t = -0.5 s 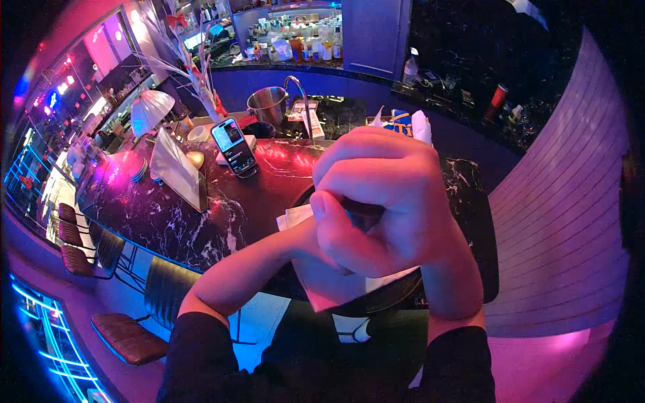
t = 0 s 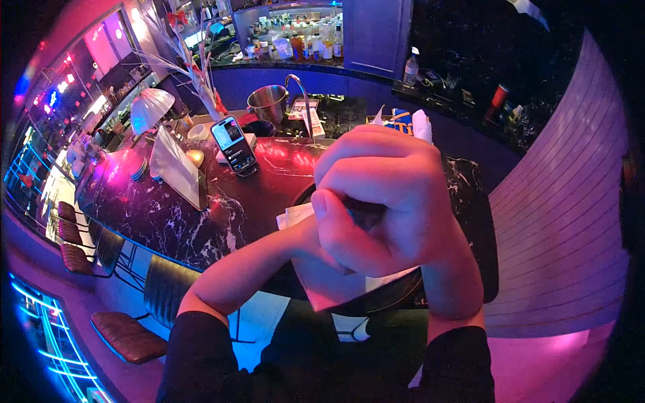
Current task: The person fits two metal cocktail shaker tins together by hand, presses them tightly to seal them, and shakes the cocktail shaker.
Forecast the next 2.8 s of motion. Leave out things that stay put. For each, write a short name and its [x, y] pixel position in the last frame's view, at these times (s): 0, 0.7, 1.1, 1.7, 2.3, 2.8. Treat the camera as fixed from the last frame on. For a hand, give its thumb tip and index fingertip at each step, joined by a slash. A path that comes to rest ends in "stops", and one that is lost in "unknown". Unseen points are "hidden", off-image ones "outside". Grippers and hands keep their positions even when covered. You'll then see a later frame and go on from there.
left hand: [371, 255]/[389, 204] [374, 254]/[392, 210] [383, 236]/[390, 199] [364, 265]/[389, 209] [368, 267]/[396, 208] [359, 267]/[388, 219]

